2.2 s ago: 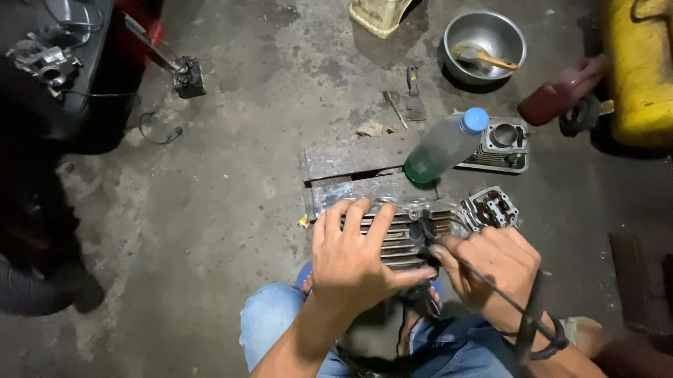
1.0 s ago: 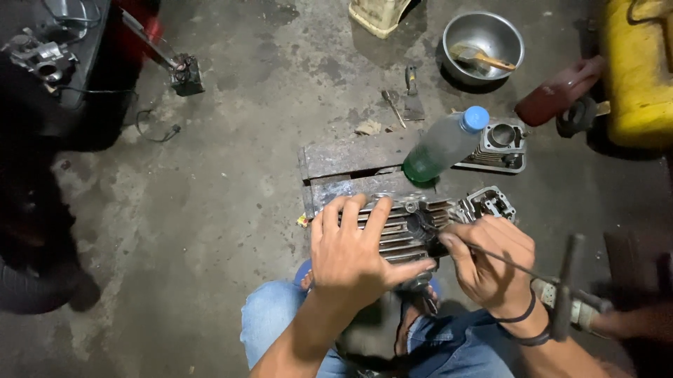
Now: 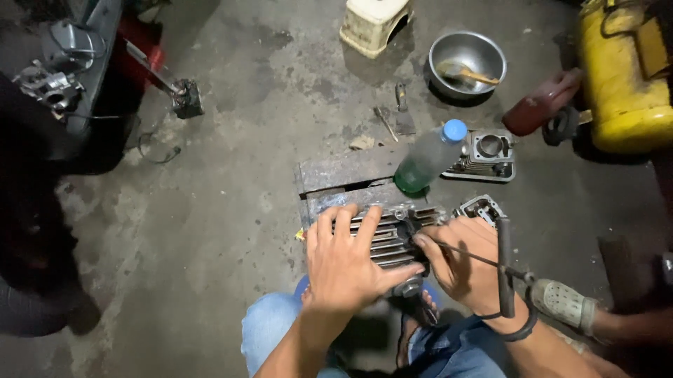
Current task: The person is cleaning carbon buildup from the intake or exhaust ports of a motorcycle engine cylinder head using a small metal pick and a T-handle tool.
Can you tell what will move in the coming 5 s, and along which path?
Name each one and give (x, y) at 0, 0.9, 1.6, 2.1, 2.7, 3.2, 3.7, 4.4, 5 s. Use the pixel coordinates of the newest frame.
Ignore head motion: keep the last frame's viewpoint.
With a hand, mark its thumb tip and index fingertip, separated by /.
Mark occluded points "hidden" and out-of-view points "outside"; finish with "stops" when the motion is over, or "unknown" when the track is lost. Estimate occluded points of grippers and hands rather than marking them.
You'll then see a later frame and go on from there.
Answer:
finned metal cylinder head: (385, 246) (378, 228) (376, 228) (374, 230) (373, 240) (371, 245) stops
metal T-handle tool: (478, 257) (448, 195) (434, 217) (432, 194) (448, 207) (451, 221) (449, 244) (451, 242) (445, 245)
left hand: (421, 268)/(378, 208) (400, 245)/(363, 196) (389, 243)/(358, 195) (393, 246)/(354, 197) (389, 263)/(352, 209) (388, 269)/(351, 213) (392, 272)/(358, 213) (390, 273)/(358, 214) (389, 277)/(359, 217)
right hand: (421, 238)/(422, 236) (415, 209)/(418, 203) (406, 221)/(409, 205) (414, 207)/(402, 211) (426, 226)/(421, 210) (424, 229)/(418, 224) (419, 240)/(420, 238) (422, 245)/(423, 239) (417, 245)/(413, 240)

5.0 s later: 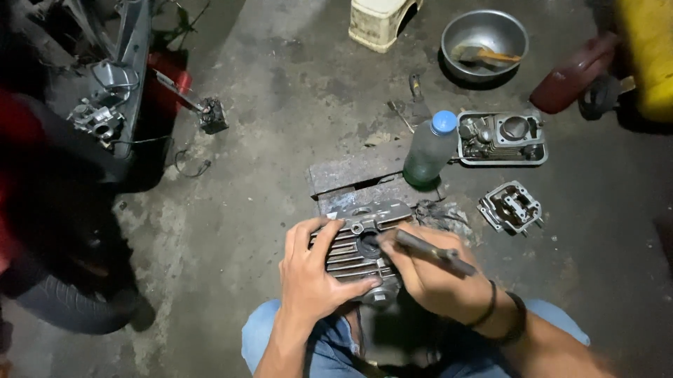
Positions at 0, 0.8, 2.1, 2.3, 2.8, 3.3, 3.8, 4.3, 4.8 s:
finned metal cylinder head: (361, 253) (360, 253) (358, 248) (349, 246) (333, 246) (336, 243) stops
metal T-handle tool: (416, 250) (413, 249) (438, 234) (433, 244) (396, 229) (391, 246) (394, 252) (404, 248) (392, 259)
left hand: (379, 281)/(342, 223) (376, 276)/(339, 220) (389, 274)/(349, 211) (374, 272)/(333, 215) (348, 275)/(314, 214) (353, 276)/(317, 212) (353, 277)/(321, 215) (360, 277)/(321, 214) (360, 278)/(324, 216)
right hand: (388, 251)/(383, 246) (384, 250)/(388, 249) (410, 225)/(400, 236) (396, 240)/(388, 238) (366, 229)/(361, 228) (353, 245)/(356, 246) (358, 245)/(362, 248) (363, 246)/(374, 249) (357, 250)/(366, 256)

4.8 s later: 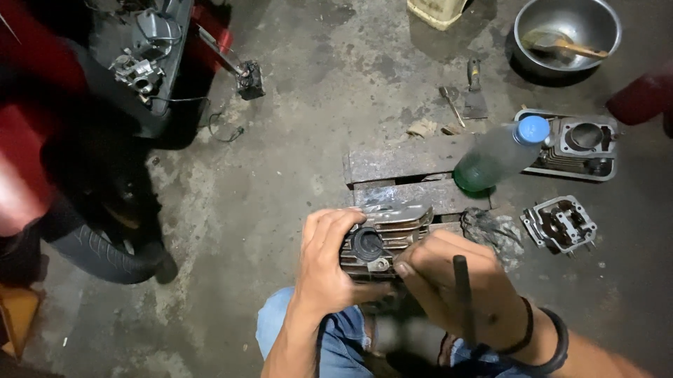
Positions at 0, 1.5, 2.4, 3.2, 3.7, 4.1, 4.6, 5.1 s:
metal T-handle tool: (444, 289) (461, 278) (449, 281) (462, 265) (471, 264) (481, 270) (453, 267) (485, 283)
right hand: (402, 269)/(412, 279) (413, 272)/(411, 269) (411, 283)/(410, 265) (416, 253)/(419, 257) (420, 253)/(427, 262) (431, 258)/(434, 262) (406, 255)/(410, 259) (426, 269)/(432, 265)

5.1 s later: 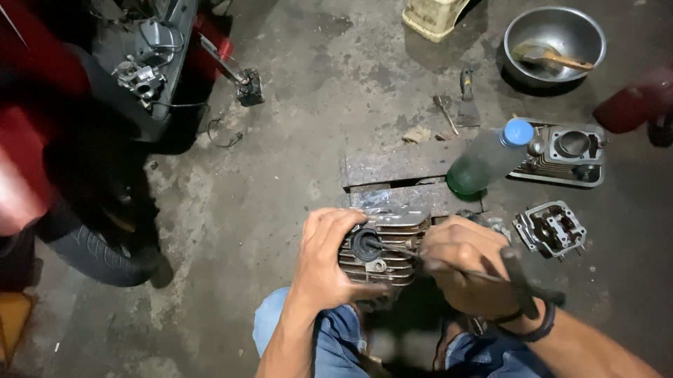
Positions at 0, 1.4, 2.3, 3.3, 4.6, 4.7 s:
metal T-handle tool: (478, 274) (485, 277) (462, 266) (461, 256) (465, 273) (465, 268)
left hand: (388, 291)/(366, 219) (394, 296)/(368, 222) (400, 291)/(370, 219) (393, 304)/(377, 233) (391, 293)/(375, 232) (391, 292)/(375, 230)
right hand: (423, 262)/(428, 259) (442, 267)/(434, 264) (415, 254)/(410, 255) (411, 258)/(417, 261) (410, 263)/(414, 270) (412, 258)/(412, 262)

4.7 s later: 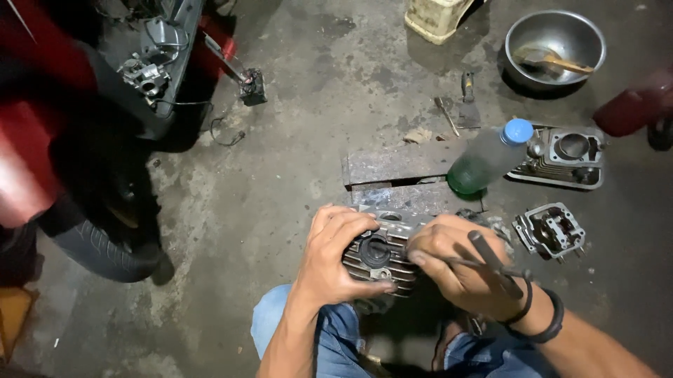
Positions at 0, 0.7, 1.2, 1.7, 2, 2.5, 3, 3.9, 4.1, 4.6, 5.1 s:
finned metal cylinder head: (379, 255) (380, 256) (384, 259) (379, 247) (378, 237) (373, 238) (374, 237) (378, 238) (378, 238) (385, 234) (388, 240)
metal T-handle tool: (468, 264) (460, 236) (463, 238) (443, 272) (431, 283) (449, 251) (444, 252) (467, 261) (453, 273) (424, 294) (513, 233)
left hand: (393, 288)/(378, 226) (397, 283)/(382, 226) (408, 294)/(390, 235) (393, 269)/(373, 212) (389, 257)/(368, 201) (396, 255)/(362, 200) (397, 255)/(363, 198) (400, 259)/(369, 202) (393, 255)/(367, 201) (409, 256)/(377, 199) (427, 257)/(389, 196)
right hand: (415, 254)/(415, 258) (414, 244)/(420, 251) (421, 242)/(430, 251) (406, 256)/(408, 250) (398, 251)/(402, 250) (408, 233)/(405, 238) (404, 237)/(404, 238) (418, 244)/(414, 246) (406, 253)/(404, 247) (391, 254)/(399, 248) (461, 218)/(462, 222)

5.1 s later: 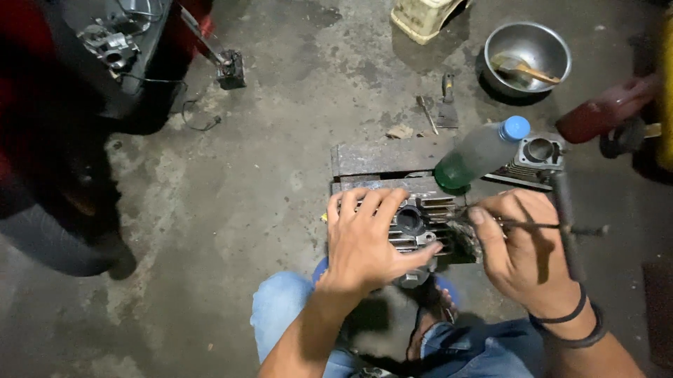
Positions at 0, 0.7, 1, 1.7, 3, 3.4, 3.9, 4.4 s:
finned metal cylinder head: (400, 231) (400, 232) (399, 233) (393, 238) (395, 241) (393, 243) (391, 243) (396, 242)
metal T-handle tool: (526, 226) (488, 259) (479, 269) (444, 225) (472, 254) (478, 260) (418, 253) (475, 175)
left hand: (437, 248)/(403, 189) (429, 244)/(406, 191) (436, 242)/(407, 191) (411, 247)/(405, 194) (427, 258)/(407, 201) (424, 259)/(406, 200) (425, 253)/(409, 198) (441, 255)/(408, 198)
right hand: (477, 211)/(476, 215) (439, 226)/(429, 230) (424, 237)/(427, 239) (421, 223)/(426, 215) (432, 238)/(440, 239) (431, 238)/(437, 235) (415, 243)/(414, 231) (454, 181)/(462, 188)

